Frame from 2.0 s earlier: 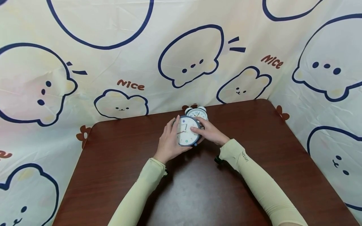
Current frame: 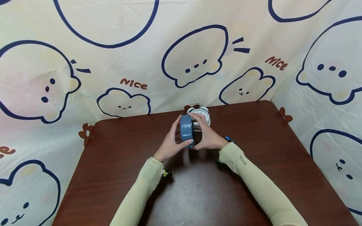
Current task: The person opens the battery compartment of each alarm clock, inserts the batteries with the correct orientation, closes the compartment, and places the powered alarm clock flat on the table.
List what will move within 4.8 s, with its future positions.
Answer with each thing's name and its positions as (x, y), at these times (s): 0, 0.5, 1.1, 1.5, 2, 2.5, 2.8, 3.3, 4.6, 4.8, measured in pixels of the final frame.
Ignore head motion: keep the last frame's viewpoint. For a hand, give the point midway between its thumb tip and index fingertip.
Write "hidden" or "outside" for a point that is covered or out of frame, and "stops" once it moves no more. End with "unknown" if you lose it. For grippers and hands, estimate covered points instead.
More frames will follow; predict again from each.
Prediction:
left hand: (183, 128) (182, 129) (177, 130) (173, 129) (176, 130) stops
right hand: (186, 131) (185, 134) (185, 133) (185, 132) (187, 131) (187, 132) (185, 132) (183, 138) (185, 138) (186, 138)

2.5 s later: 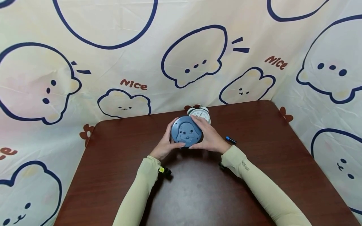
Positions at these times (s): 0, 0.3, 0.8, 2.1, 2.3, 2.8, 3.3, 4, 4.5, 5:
blue battery cover: (187, 136) (186, 136) (186, 138) (187, 137) (187, 137) (187, 138) (188, 136) (187, 140) (191, 135) (204, 122)
right hand: (187, 132) (185, 132) (183, 139) (185, 138) (186, 138) (186, 140) (186, 139) (187, 144) (191, 136) (202, 123)

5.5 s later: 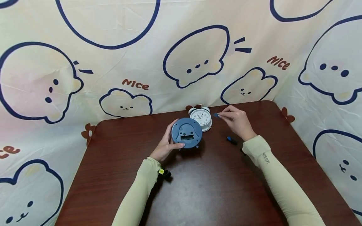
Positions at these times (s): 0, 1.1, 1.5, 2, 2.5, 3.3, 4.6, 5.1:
blue battery cover: (218, 116) (229, 128) stops
blue and black battery: (232, 140) (232, 140) (232, 140) (232, 140) (232, 140) hidden (211, 130) (210, 128)
right hand: (215, 116) (225, 127) (226, 128) (227, 128) (224, 132) (223, 136) (207, 131) (204, 131)

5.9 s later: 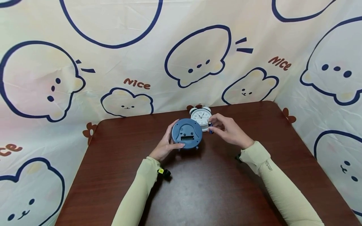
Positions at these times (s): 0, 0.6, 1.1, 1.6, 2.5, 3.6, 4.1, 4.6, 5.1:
blue and black battery: (210, 128) (213, 130) (215, 128) (214, 125) (199, 127) (191, 133) (190, 136) (190, 138) (189, 140)
right hand: (205, 126) (206, 126) (209, 124) (208, 121) (193, 127) (185, 135) (185, 137) (186, 140) (184, 141)

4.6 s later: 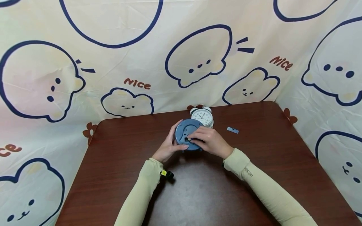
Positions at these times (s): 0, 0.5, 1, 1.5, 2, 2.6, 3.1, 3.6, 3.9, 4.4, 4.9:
right hand: (186, 141) (185, 142) (184, 142) (183, 143) (183, 143) (186, 141) (192, 134) (188, 133) (187, 140) stops

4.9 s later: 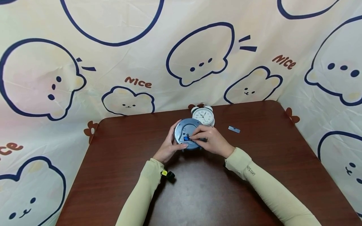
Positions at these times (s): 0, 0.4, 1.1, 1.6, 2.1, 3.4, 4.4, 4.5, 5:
right hand: (188, 140) (189, 139) (190, 128) (190, 128) (190, 126) (192, 130) (221, 114) (224, 116) (229, 126)

